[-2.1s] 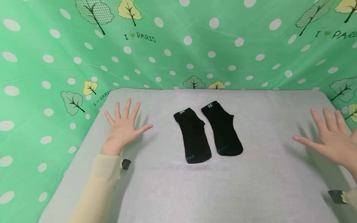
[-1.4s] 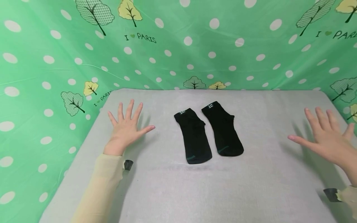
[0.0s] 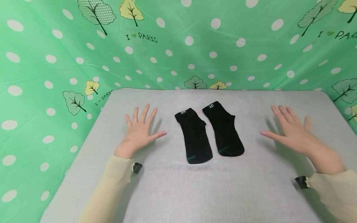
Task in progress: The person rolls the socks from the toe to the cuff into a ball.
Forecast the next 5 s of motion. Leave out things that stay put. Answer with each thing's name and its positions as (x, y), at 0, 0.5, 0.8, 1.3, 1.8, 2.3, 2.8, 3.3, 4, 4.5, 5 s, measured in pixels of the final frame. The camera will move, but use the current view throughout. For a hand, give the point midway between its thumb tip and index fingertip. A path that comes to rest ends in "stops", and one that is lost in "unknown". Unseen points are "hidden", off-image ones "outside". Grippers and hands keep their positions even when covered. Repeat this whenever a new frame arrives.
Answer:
black ankle sock: (224, 129) (224, 129) (224, 129) (224, 129) (224, 129) (224, 129) (224, 129) (223, 130) (220, 129) (207, 130) (194, 132)
right hand: (268, 118) (251, 120) (241, 119) (227, 115) (221, 108) (218, 105) (218, 104) (219, 107) (213, 106) (203, 104) (189, 109)

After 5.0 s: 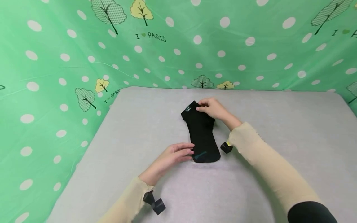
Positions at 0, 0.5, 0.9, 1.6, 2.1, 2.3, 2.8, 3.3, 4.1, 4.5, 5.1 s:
left hand: (190, 149) (192, 152) (198, 160) (197, 161) (197, 158) (197, 155) (195, 148) stops
right hand: (195, 108) (200, 109) (207, 138) (212, 160) (211, 159) (210, 157) (212, 150) (212, 149) stops

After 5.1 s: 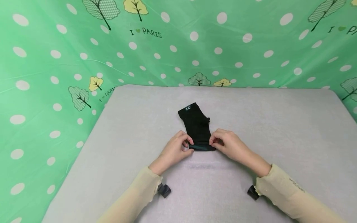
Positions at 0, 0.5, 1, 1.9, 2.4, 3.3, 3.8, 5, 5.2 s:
left hand: (190, 149) (190, 147) (189, 143) (187, 139) (188, 141) (188, 139) stops
right hand: (210, 145) (209, 146) (207, 142) (206, 136) (207, 136) (206, 138) (205, 138) (206, 133) (205, 132)

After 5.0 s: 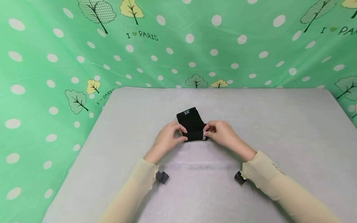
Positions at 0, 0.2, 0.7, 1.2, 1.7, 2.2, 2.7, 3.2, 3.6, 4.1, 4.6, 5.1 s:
left hand: (184, 137) (185, 138) (184, 135) (183, 131) (183, 132) (182, 130) (183, 129) (185, 130) (184, 128) stops
right hand: (203, 134) (202, 133) (201, 134) (201, 130) (201, 131) (200, 130) (200, 126) stops

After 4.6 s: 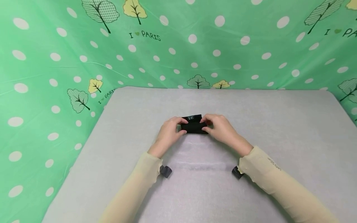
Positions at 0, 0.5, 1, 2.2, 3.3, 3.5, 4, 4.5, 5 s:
black ankle sock: (193, 125) (194, 128) (193, 125) (195, 123) (202, 121) (202, 122) (203, 123) (208, 124) (205, 126)
black ankle sock: (193, 125) (194, 128) (193, 125) (195, 123) (202, 121) (202, 122) (203, 123) (208, 124) (205, 126)
left hand: (185, 127) (185, 127) (184, 124) (183, 121) (200, 120) (200, 118) (199, 116) (203, 123) (204, 120)
right hand: (199, 126) (201, 127) (197, 126) (198, 123) (207, 123) (208, 125) (211, 123) stops

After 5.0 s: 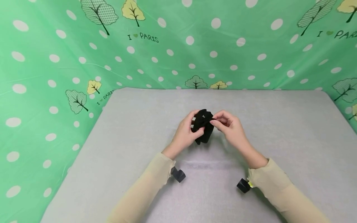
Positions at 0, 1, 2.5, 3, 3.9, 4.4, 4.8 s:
black ankle sock: (203, 126) (210, 132) (197, 121) (190, 114) (198, 115) (199, 118) (198, 120)
black ankle sock: (203, 126) (210, 132) (197, 121) (190, 114) (198, 115) (199, 118) (198, 120)
left hand: (202, 120) (211, 129) (200, 116) (185, 103) (193, 112) (196, 116) (196, 117)
right hand: (211, 121) (215, 117) (205, 129) (201, 132) (204, 128) stops

